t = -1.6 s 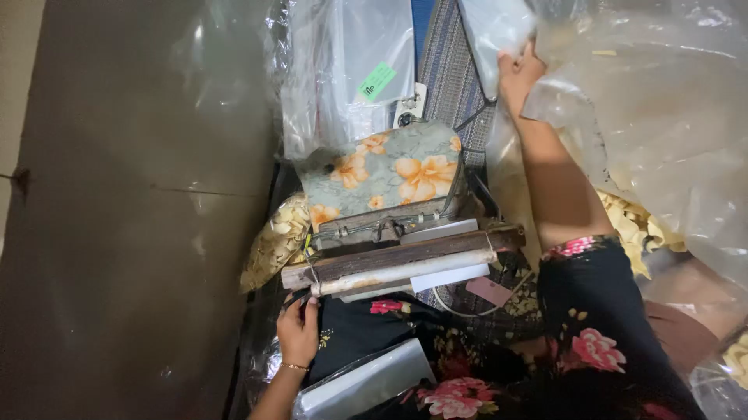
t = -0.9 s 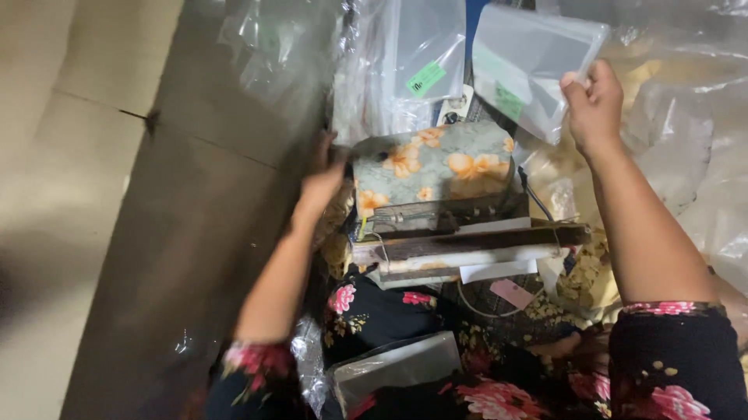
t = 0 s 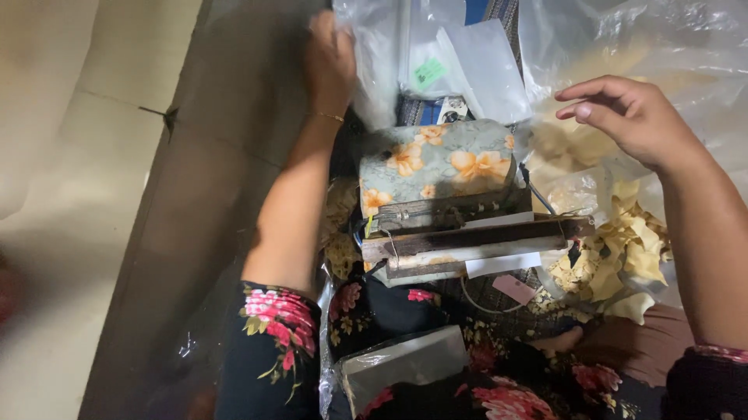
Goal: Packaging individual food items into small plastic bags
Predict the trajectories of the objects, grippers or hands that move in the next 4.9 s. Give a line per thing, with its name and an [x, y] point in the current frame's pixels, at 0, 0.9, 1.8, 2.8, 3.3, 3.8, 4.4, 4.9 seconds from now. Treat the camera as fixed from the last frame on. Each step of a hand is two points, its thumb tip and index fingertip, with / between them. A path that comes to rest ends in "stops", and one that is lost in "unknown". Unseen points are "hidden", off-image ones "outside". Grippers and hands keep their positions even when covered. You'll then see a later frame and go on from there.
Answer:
large crumpled clear plastic bag: [374, 64] [384, 113] [446, 98] [413, 140] [413, 85] [412, 36] [400, 67] [400, 67]
left hand: [341, 27]/[338, 18] [421, 50]/[418, 26] [379, 142]/[335, 87] [376, 137]/[411, 104] [287, 284]/[299, 252] [340, 311]/[347, 296] [381, 350]/[372, 327] [368, 373]/[357, 360]
right hand: [575, 112]/[562, 97] [414, 54]/[423, 14] [547, 114]/[491, 102] [445, 101]/[419, 82] unknown

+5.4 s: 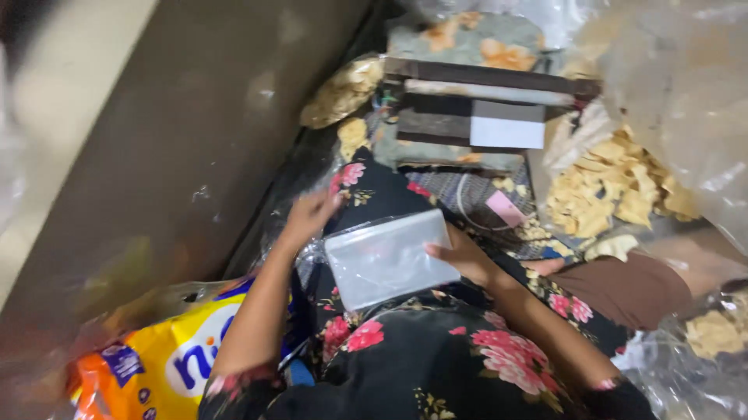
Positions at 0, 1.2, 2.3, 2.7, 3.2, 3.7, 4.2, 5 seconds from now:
pack of clear bags with green label: [390, 258] [369, 268] [332, 239] [340, 232] [369, 248] [355, 222] [377, 228] [383, 228]
heat sealer with floral base: [473, 91] [458, 113] [453, 101] stops
left hand: [339, 197]/[341, 197] [390, 134]/[391, 121] [305, 230]/[296, 220] [275, 235]/[298, 224] [316, 224]/[307, 204] [283, 177]/[315, 174] [337, 193]/[349, 203] [386, 220]/[385, 188]
right hand: [424, 248]/[423, 220] [413, 166]/[417, 155] [395, 246]/[403, 237] [406, 252]/[392, 241] [409, 244]/[420, 208] [386, 269]/[395, 252] [361, 236]/[369, 193] [411, 179]/[417, 182]

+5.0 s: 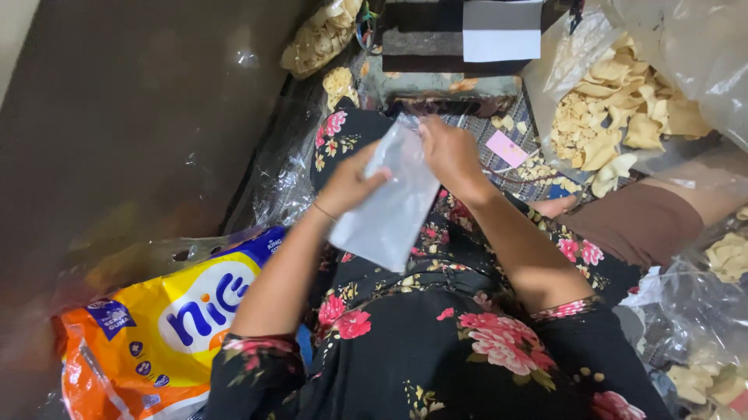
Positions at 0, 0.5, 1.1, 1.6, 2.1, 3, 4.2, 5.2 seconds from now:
pack of clear bags with green label: [388, 196] [358, 196] [364, 195] [366, 198] [367, 200] [360, 203] [294, 158] [294, 158]
thin stack of small clear bags: hidden hidden hidden hidden hidden hidden [480, 140] [500, 129]
small clear plastic bag: hidden hidden hidden hidden hidden hidden [521, 177] [534, 168]
whitish curved cracker: [614, 173] [614, 173] [614, 173] [614, 173] [614, 173] [614, 173] [614, 173] [593, 138]
left hand: [392, 178]/[389, 144] [379, 157]/[382, 138] [373, 145]/[378, 147] [377, 160]/[378, 144] [377, 161]/[375, 143] [371, 167]/[370, 145] [455, 165]/[453, 160] [494, 139]/[508, 113]
right hand: [417, 130]/[422, 134] [396, 182]/[400, 165] [454, 158]/[454, 157] [412, 171]/[414, 164] [411, 176]/[411, 168] [402, 190]/[404, 182] [545, 185]/[548, 171] [635, 143]/[643, 110]

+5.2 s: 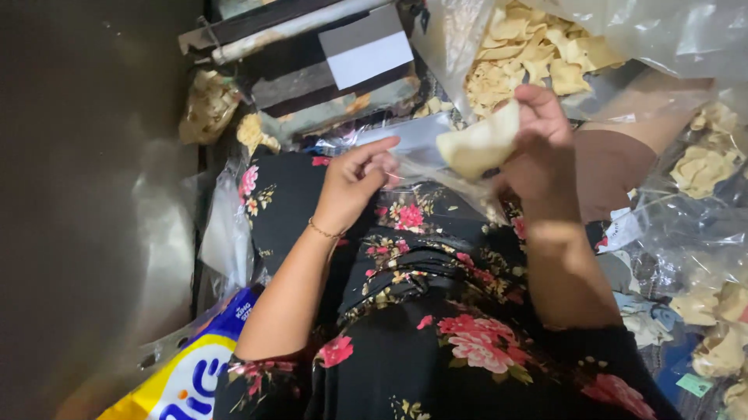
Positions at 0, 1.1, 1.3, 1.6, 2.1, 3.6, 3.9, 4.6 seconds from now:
small clear plastic bag: [438, 184] [408, 200] [413, 199] [439, 192] [424, 186] [401, 277] [399, 218] [423, 222]
whitish curved cracker: [479, 142] [419, 199] [413, 196] [435, 195] [423, 185] [383, 306] [380, 232] [403, 228]
pale yellow cracker: hidden hidden hidden hidden hidden [414, 258] [405, 221] [434, 228]
pale yellow cracker: hidden hidden hidden hidden hidden hidden [564, 67] [466, 175]
left hand: [389, 170]/[394, 139] [400, 205]/[416, 169] [401, 210]/[426, 171] [445, 205]/[440, 158] [412, 159]/[425, 140] [403, 287]/[422, 258] [405, 258]/[404, 198] [422, 257]/[420, 194]
right hand: [518, 137]/[521, 95] [411, 228]/[414, 195] [411, 230]/[420, 208] [441, 174]/[439, 173] [588, 72]/[581, 65] [440, 235]/[431, 237] [552, 79]/[558, 76] [463, 160]/[470, 160]

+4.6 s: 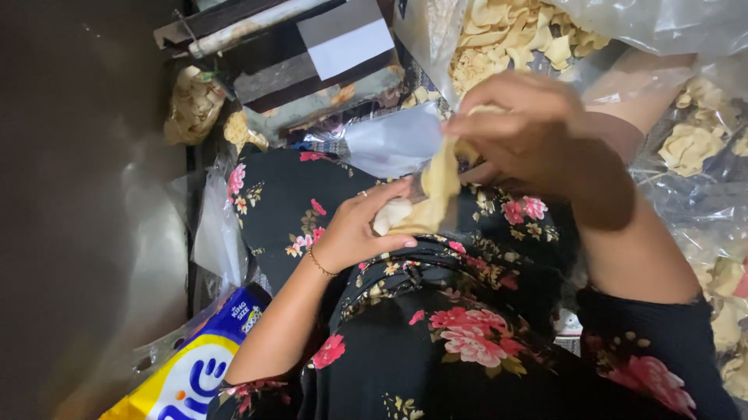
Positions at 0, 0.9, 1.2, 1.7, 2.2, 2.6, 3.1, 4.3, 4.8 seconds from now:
small clear plastic bag: [411, 210] [411, 263] [397, 254] [405, 264] [395, 255] [397, 240] [386, 195] [429, 262] [432, 261]
whitish curved cracker: [393, 217] [400, 292] [388, 280] [387, 292] [382, 283] [381, 267] [378, 232] [419, 297] [417, 292]
pale yellow cracker: [423, 215] [419, 263] [405, 248] [416, 270] [407, 245] [402, 238] [386, 190] [424, 271] [424, 270]
pale yellow cracker: [450, 157] [424, 232] [415, 211] [414, 239] [403, 230] [412, 220] [391, 168] [431, 260] [432, 258]
pale yellow cracker: hidden hidden hidden hidden hidden [544, 43] [476, 59] [443, 227] [446, 227]
left hand: [413, 245]/[407, 182] [414, 244]/[427, 215] [399, 216]/[414, 198] [430, 263]/[423, 201] [424, 246]/[418, 203] [399, 238]/[405, 198] [391, 199]/[384, 144] [422, 240]/[430, 191] [430, 244]/[438, 206]
right hand: [445, 143]/[453, 142] [419, 203]/[419, 207] [419, 224]/[425, 208] [415, 227]/[415, 224] [413, 224]/[415, 218] [502, 70]/[508, 61] [514, 60]/[499, 38] [462, 222]/[452, 216] [468, 219]/[455, 219]

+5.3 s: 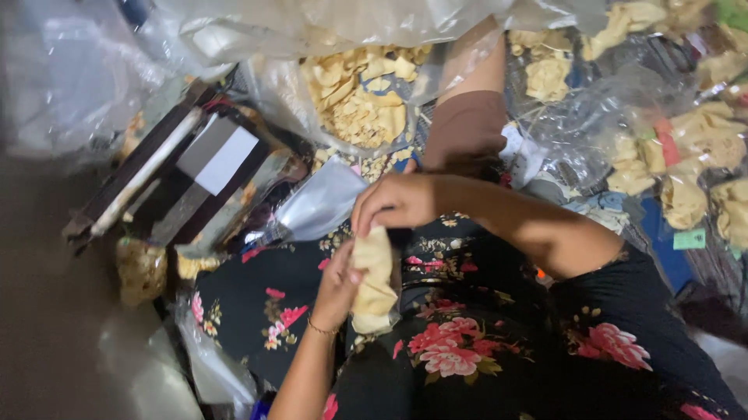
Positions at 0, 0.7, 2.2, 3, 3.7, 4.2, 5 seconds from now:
small clear plastic bag: [374, 282] [366, 275] [331, 271] [287, 266] [223, 215] [218, 199] [290, 250]
whitish curved cracker: [372, 321] [371, 322] [339, 316] [295, 297] [267, 261] [251, 240] hidden
pale yellow cracker: [374, 296] [372, 292] [337, 287] [293, 278] [258, 239] [237, 215] hidden
pale yellow cracker: [375, 280] [370, 261] [337, 259] [296, 258] [248, 210] [219, 180] hidden
pale yellow cracker: [372, 250] [348, 216] [314, 248] [278, 254] [221, 216] [195, 186] hidden
left hand: [356, 273]/[366, 235] [365, 275]/[357, 230] [307, 241]/[288, 208] [236, 261]/[236, 263] [187, 240]/[190, 238] [154, 196]/[160, 192] [264, 227]/[268, 230]
right hand: [370, 226]/[362, 240] [350, 191]/[341, 189] [313, 229]/[313, 219] [300, 213]/[310, 209] [236, 181]/[233, 180] [199, 139]/[204, 139] [263, 217]/[260, 195]

